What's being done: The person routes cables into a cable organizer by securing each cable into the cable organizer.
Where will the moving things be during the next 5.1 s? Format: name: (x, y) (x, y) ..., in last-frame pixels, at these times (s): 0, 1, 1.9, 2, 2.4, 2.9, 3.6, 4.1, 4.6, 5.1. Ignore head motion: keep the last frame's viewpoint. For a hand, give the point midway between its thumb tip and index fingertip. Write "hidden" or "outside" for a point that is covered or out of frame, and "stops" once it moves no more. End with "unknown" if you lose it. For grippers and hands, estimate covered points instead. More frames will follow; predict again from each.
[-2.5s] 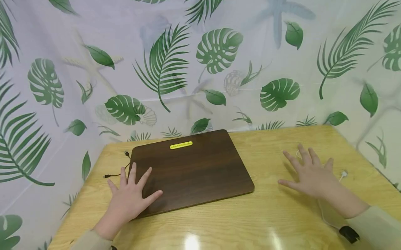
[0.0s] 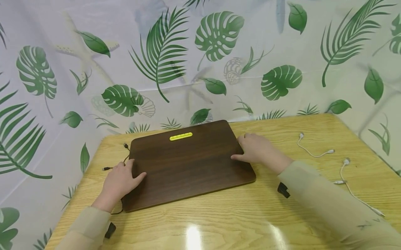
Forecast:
dark wooden board with yellow cable organizer: (189, 162) (189, 161) (191, 161) (194, 161) (200, 162) (206, 160) (214, 159) (218, 159) stops
left hand: (150, 163) (149, 169) (152, 170) (154, 170) (161, 169) (166, 166) (174, 164) (178, 165) stops
right hand: (239, 148) (238, 150) (236, 153) (238, 154) (246, 156) (252, 157) (262, 158) (267, 158) stops

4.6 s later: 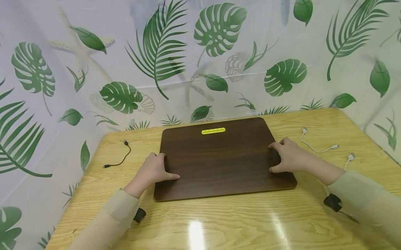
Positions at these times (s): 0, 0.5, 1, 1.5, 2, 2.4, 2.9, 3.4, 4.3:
left hand: (179, 163) (179, 164) (179, 164) (179, 163) (178, 162) (175, 161) (169, 160) (162, 159) (147, 161)
right hand: (270, 156) (269, 155) (270, 156) (270, 156) (268, 155) (251, 151) (229, 147) (211, 145) (186, 148)

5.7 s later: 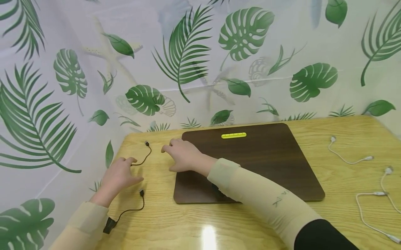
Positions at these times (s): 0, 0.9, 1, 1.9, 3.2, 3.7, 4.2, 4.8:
short black cable: (146, 158) (146, 158) (146, 158) (142, 161) (155, 171) (157, 169) (160, 162) (167, 159)
left hand: (151, 167) (149, 166) (150, 166) (154, 167) (157, 172) (158, 170) (161, 166) (165, 164)
right hand: (175, 157) (168, 159) (166, 159) (161, 160) (169, 162) (171, 161) (174, 155) (181, 152)

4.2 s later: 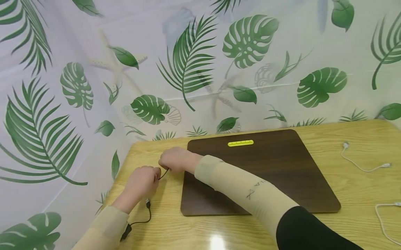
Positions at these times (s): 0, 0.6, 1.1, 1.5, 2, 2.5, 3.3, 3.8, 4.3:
short black cable: (165, 173) (172, 169) (176, 168) (180, 166) (182, 167) (187, 166) (194, 166) (199, 165) (206, 163)
left hand: (167, 175) (171, 174) (173, 172) (177, 171) (180, 170) (184, 169) (191, 168) (196, 167) (200, 165)
right hand: (179, 164) (186, 160) (193, 158) (198, 155) (200, 154) (203, 154) (210, 154) (216, 152) (223, 150)

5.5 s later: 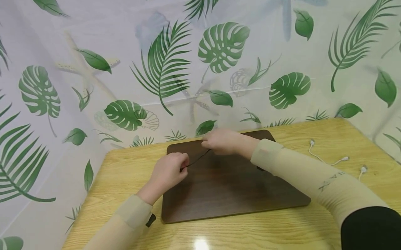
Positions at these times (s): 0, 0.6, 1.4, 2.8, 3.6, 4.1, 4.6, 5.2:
short black cable: (199, 159) (204, 153) (205, 157) (207, 167) (210, 159) stops

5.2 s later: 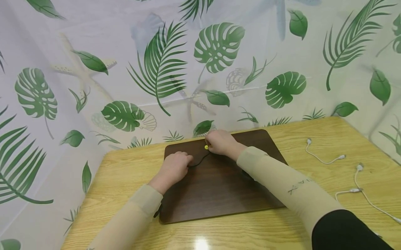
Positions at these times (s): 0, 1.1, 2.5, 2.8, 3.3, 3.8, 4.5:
left hand: (194, 162) (196, 164) (192, 164) (188, 165) (178, 173) (173, 181) (157, 193)
right hand: (215, 145) (216, 146) (216, 149) (214, 151) (201, 160) (194, 170) (180, 177)

